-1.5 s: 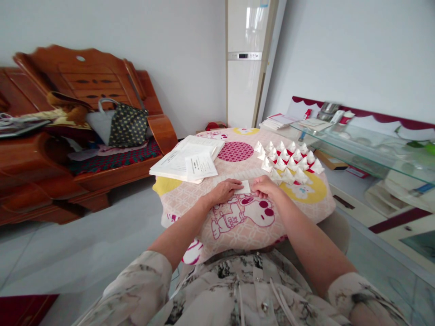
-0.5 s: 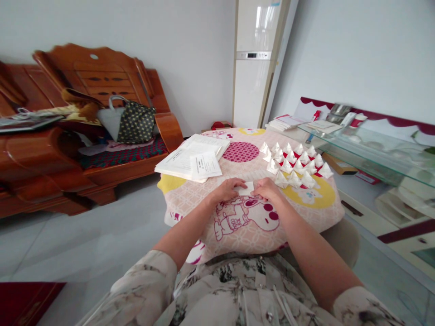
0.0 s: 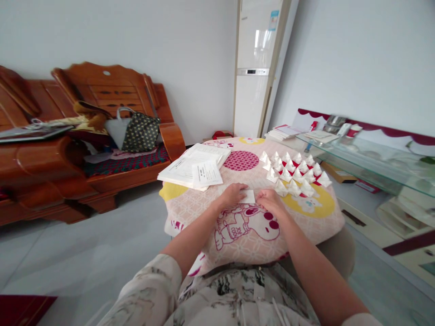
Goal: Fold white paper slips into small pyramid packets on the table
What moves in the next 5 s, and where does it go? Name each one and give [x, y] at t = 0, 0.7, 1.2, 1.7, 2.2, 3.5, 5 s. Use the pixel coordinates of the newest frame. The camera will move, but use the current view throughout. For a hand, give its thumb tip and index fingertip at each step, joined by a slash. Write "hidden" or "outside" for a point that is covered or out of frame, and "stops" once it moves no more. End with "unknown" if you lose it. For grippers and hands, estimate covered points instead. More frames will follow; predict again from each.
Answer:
white folded paper slip: [248, 197] [248, 198] [244, 205] [242, 201] [253, 186] [252, 190] [254, 196]
left hand: [243, 196]/[248, 188] [251, 193]/[248, 193] [252, 190]/[243, 198] [249, 185]/[239, 195] [243, 183]/[244, 178] [248, 190]/[250, 187] [243, 203]/[248, 203]
right hand: [259, 202]/[257, 201] [257, 194]/[257, 199] [253, 198]/[255, 204] [260, 195]/[259, 201] [258, 191]/[256, 192] [258, 192]/[256, 187] [260, 208]/[253, 210]

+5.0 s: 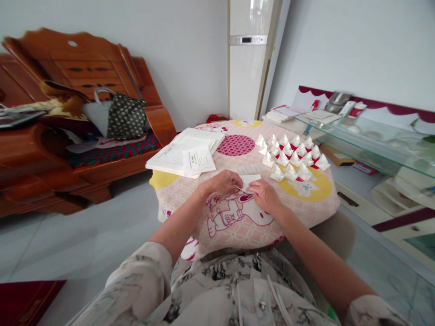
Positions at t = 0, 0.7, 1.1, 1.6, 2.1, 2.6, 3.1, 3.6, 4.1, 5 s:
left hand: [236, 190]/[242, 189] [243, 181]/[241, 182] [244, 182]/[241, 183] [244, 182]/[241, 183] [243, 183]/[241, 183] [244, 184]/[241, 184] [244, 184]/[241, 184] [238, 178]/[242, 176] [242, 189]/[244, 174] [225, 181]/[238, 173]

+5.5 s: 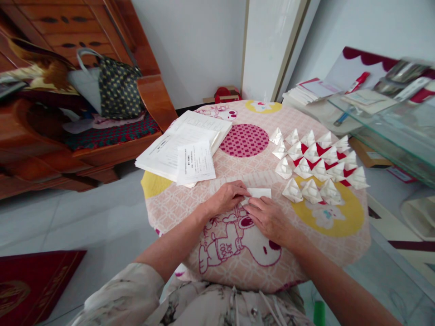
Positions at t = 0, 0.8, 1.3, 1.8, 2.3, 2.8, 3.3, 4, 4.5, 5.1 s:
left hand: [244, 197]/[253, 199] [245, 200]/[252, 201] [246, 214]/[252, 215] [245, 217]/[253, 219] [245, 216]/[252, 218] [245, 219]/[256, 218] stops
right hand: [250, 214]/[245, 212] [261, 218]/[254, 217] [266, 214]/[259, 215] [258, 198]/[257, 204] [253, 197]/[255, 203] [256, 195]/[254, 201] [256, 195]/[256, 200] [256, 194]/[256, 200] [260, 207]/[259, 206] [265, 198]/[265, 196]

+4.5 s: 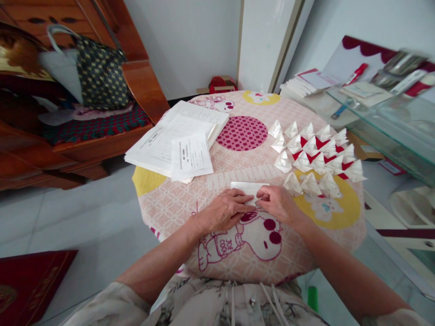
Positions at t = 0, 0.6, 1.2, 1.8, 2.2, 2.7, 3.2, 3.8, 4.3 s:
right hand: [259, 202]/[258, 201] [264, 192]/[263, 190] [268, 191]/[266, 191] [269, 189]/[266, 192] [256, 187]/[252, 185] [258, 187]/[252, 190] [259, 188]/[255, 195] [255, 196]/[256, 202] [255, 199]/[253, 202]

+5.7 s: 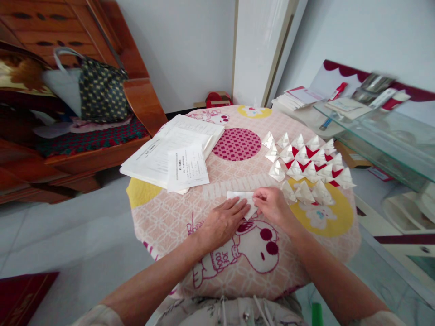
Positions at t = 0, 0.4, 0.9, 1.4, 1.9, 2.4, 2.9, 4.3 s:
white folded paper slip: [246, 201] [245, 201] [249, 201] [241, 200] [236, 200] [247, 209] [246, 203] [242, 195]
left hand: [242, 220]/[250, 209] [243, 221]/[250, 210] [243, 220]/[250, 210] [242, 220]/[248, 214] [243, 221]/[248, 218] [242, 222]/[245, 220] [237, 202]/[240, 189] [233, 203]/[235, 206]
right hand: [256, 200]/[252, 202] [251, 200]/[250, 201] [267, 197]/[264, 201] [248, 200]/[246, 201] [242, 201]/[240, 201] [231, 199]/[229, 199] [255, 195]/[249, 189] [251, 203]/[249, 208]

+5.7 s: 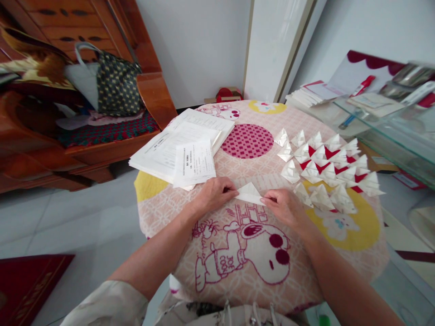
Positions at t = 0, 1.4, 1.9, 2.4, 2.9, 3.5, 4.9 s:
left hand: [235, 192]/[234, 196] [235, 192]/[231, 194] [240, 200]/[248, 203] [240, 206]/[257, 202] [242, 207]/[259, 203] [236, 201]/[248, 201] [244, 195]/[245, 184]
right hand: [263, 199]/[270, 209] [263, 199]/[270, 207] [264, 201]/[269, 206] [267, 201]/[270, 206] [266, 193]/[263, 195] [252, 199]/[250, 200] [252, 198]/[252, 199]

